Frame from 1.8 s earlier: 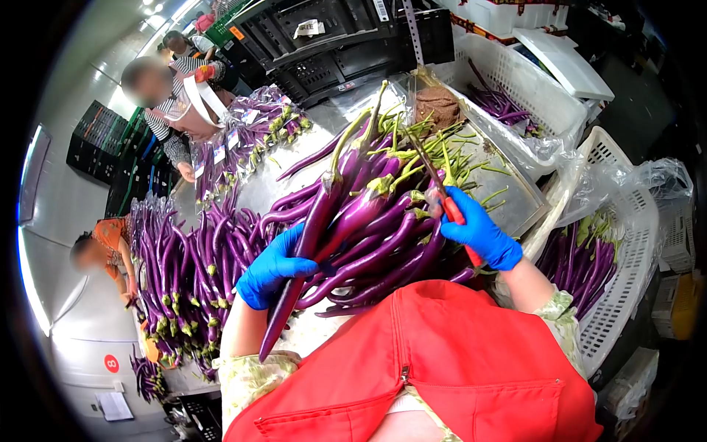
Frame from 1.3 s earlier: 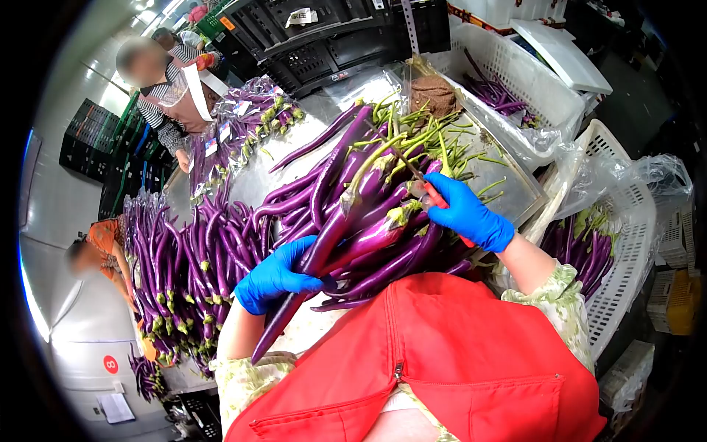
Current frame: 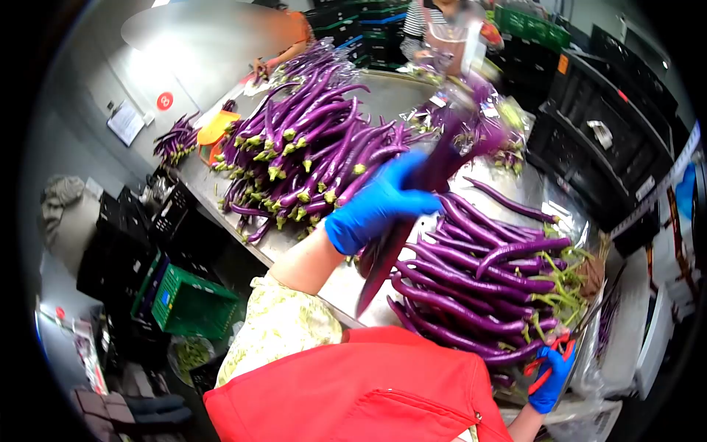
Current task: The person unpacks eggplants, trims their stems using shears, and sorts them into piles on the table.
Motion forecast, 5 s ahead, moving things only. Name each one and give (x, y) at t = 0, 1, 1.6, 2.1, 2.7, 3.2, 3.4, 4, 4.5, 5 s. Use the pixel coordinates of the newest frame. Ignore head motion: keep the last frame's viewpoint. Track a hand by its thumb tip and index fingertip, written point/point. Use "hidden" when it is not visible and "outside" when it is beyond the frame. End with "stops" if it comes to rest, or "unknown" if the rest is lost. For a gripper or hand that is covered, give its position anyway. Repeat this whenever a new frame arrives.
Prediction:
red-handled shears: (567, 340) (568, 328) (570, 344) (568, 343) (564, 349) (556, 340) (554, 342) (555, 348) stops
bunch of long purple eggplants: (509, 204) (509, 204) (521, 189) (521, 238) (537, 231) (533, 273) (527, 293) (527, 299) (523, 299) (518, 281)
left hand: (442, 200)/(446, 170) (364, 85)/(372, 81) (528, 200)/(527, 195) (536, 256)/(533, 249) (559, 251)/(558, 238) (552, 303)/(564, 276) (537, 324)/(551, 298) (537, 332)/(550, 306) (534, 331)/(548, 305) (528, 305)/(541, 279)
right hand: (550, 352)/(563, 327) (552, 340)/(560, 323) (553, 350)/(558, 340) (551, 352)/(559, 336) (545, 361)/(557, 341) (534, 356)/(557, 326) (532, 357)/(554, 326) (535, 361)/(555, 334) (534, 364)/(556, 332) (538, 365)/(556, 341)

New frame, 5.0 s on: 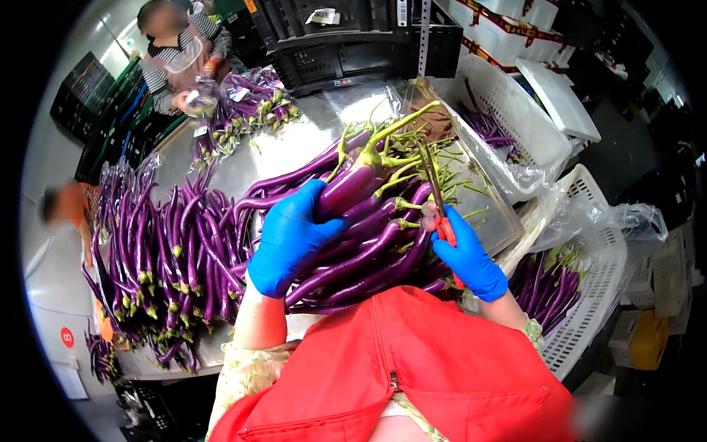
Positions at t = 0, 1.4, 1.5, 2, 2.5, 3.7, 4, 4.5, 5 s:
red-handled shears: (440, 214) (433, 193) (429, 194) (434, 192) (430, 203) (416, 214) (434, 223) (482, 222) (466, 228)
bunch of long purple eggplants: (329, 208) (100, 255) (114, 257) (122, 246) (122, 246) (122, 246) hidden hidden hidden
left hand: (344, 222)/(332, 190) (84, 264)/(85, 259) (96, 274)/(99, 265) (125, 279)/(96, 280) (112, 273)/(95, 275) (95, 290)/(86, 286) (94, 268)/(85, 255) (293, 197)/(293, 159) (314, 210)/(308, 194)
right hand: (436, 239)/(430, 206) (425, 218)/(424, 193) (422, 220)/(420, 195) (429, 220)/(429, 195) (422, 229)/(428, 198) (404, 234)/(414, 200) (421, 238)/(434, 208) (465, 245)/(470, 218) (450, 246)/(456, 219)

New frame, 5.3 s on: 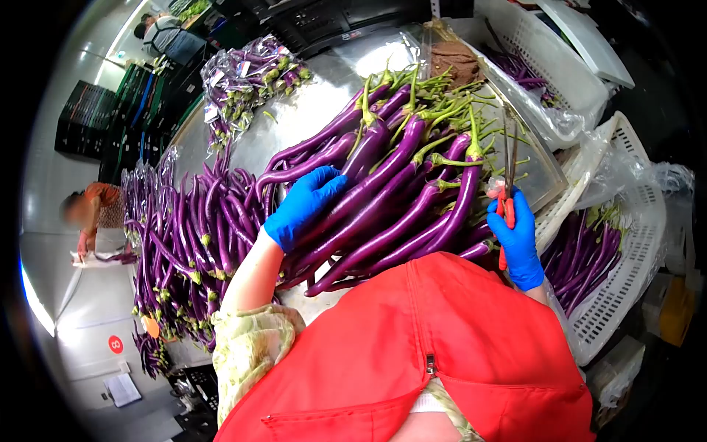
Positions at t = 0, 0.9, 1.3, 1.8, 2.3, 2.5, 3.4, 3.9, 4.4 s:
red-handled shears: (507, 197) (479, 204) (482, 204) (481, 215) (504, 243) (501, 235) (508, 185) (474, 159) (494, 194)
bunch of long purple eggplants: (337, 186) (301, 140) (390, 145) (373, 159) (359, 170) (354, 175) (418, 240) (402, 195) (447, 196)
left hand: (345, 179)/(346, 175) (305, 180)/(295, 140) (421, 206)/(419, 153) (449, 202)/(451, 155) (438, 191)/(440, 152) (370, 194)/(371, 162) (432, 257)/(440, 212) (428, 208)/(426, 162) (459, 216)/(445, 142)
right hand: (490, 216)/(495, 186) (465, 197)/(477, 174) (474, 197)/(478, 177) (472, 206)/(480, 180) (498, 227)/(480, 229) (494, 220)/(485, 217) (491, 184)/(490, 154) (448, 164)/(447, 141) (477, 184)/(471, 180)

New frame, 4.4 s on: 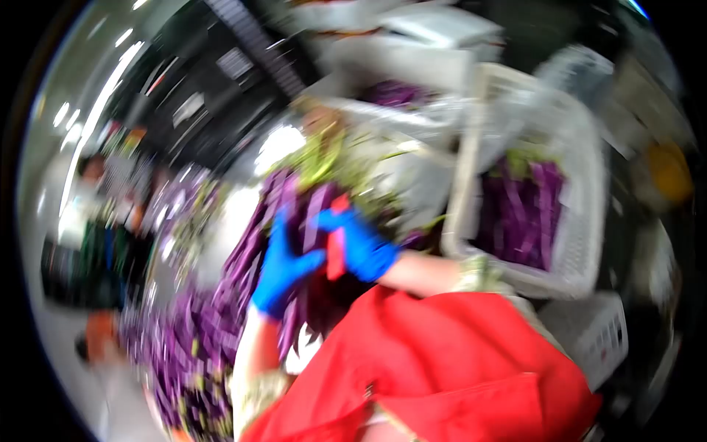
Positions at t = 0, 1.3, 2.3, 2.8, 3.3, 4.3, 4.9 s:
red-handled shears: (338, 221) (379, 223) (361, 229) (384, 235) (382, 240) (375, 245) (380, 211)
bunch of long purple eggplants: (303, 243) (224, 259) (302, 280) (278, 282) (296, 278) (305, 291) (176, 333)
left hand: (318, 251)/(290, 207) (234, 282)/(208, 214) (312, 302)/(301, 246) (285, 298)/(257, 247) (307, 295)/(285, 257) (318, 300)/(308, 270) (190, 339)/(161, 326)
right hand: (318, 222)/(313, 222) (372, 253)/(358, 218) (368, 240)/(352, 217) (398, 252)/(379, 236) (399, 255)/(379, 242) (388, 260)/(383, 249) (381, 227)/(371, 212)

